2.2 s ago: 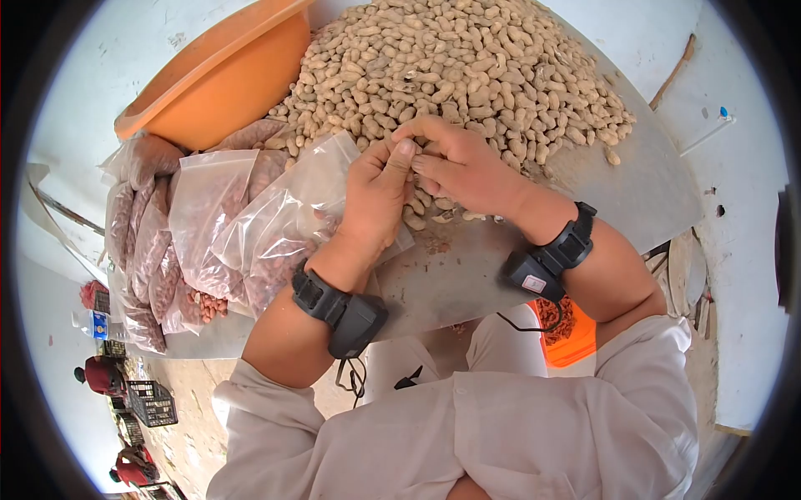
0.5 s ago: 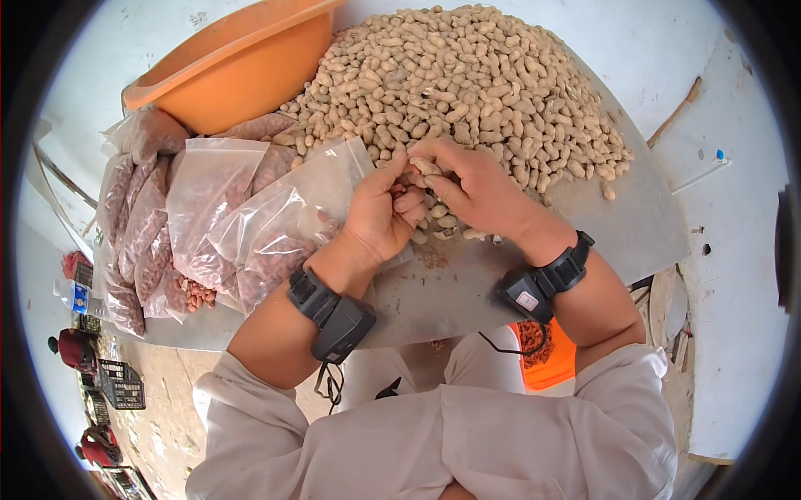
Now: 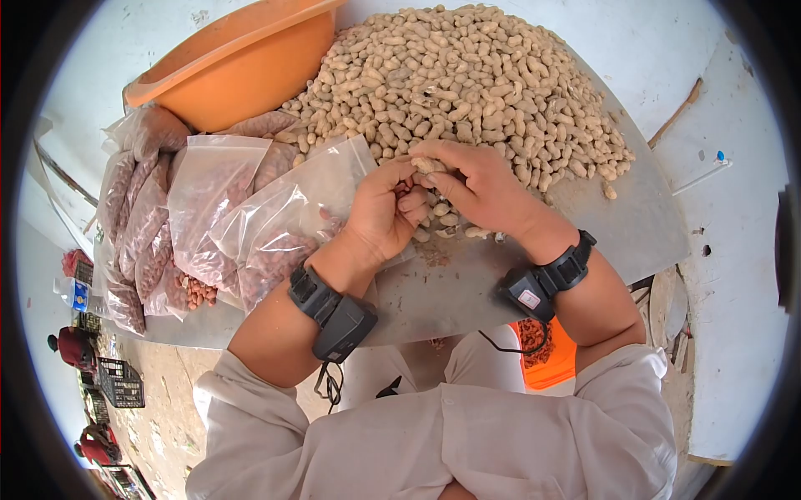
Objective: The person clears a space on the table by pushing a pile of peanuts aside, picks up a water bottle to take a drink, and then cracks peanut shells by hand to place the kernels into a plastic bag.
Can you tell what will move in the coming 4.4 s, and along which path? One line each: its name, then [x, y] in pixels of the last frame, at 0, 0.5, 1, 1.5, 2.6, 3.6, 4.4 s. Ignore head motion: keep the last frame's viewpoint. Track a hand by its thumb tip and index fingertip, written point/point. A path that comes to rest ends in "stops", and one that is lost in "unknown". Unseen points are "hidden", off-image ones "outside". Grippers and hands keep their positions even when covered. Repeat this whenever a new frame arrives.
peanut in shell: [428, 165] [427, 151] [420, 155] [421, 158] [437, 140] [423, 156] hidden
left hand: [413, 167]/[414, 173] [432, 166]/[439, 177] [429, 167]/[427, 176] [429, 168]/[426, 176] [412, 153]/[418, 163] [418, 163]/[421, 174] [406, 151]/[419, 163]
right hand: [437, 174]/[421, 152] [441, 161]/[418, 140] [437, 166]/[420, 145] [439, 161]/[430, 152] [448, 145]/[440, 133] [436, 160]/[421, 148] [456, 192]/[452, 179]

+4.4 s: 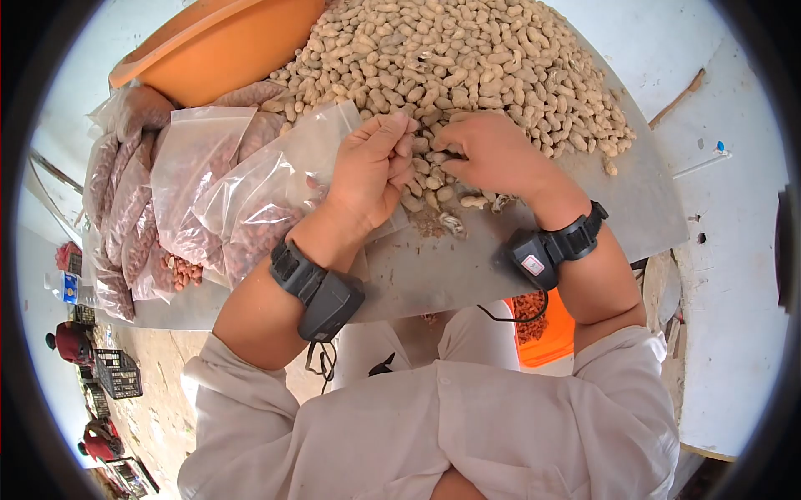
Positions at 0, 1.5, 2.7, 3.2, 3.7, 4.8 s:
peanut in shell: hidden [422, 128] [440, 128] hidden hidden hidden
left hand: [398, 114]/[412, 126] [416, 127]/[427, 125] [385, 126]/[402, 111] [380, 118]/[397, 109] [393, 121]/[402, 109] [425, 130]/[428, 141]
right hand: [452, 159]/[447, 146] [426, 142]/[411, 126] [452, 144]/[425, 123] [423, 169]/[419, 156] [443, 122]/[439, 113] [425, 145]/[412, 128]

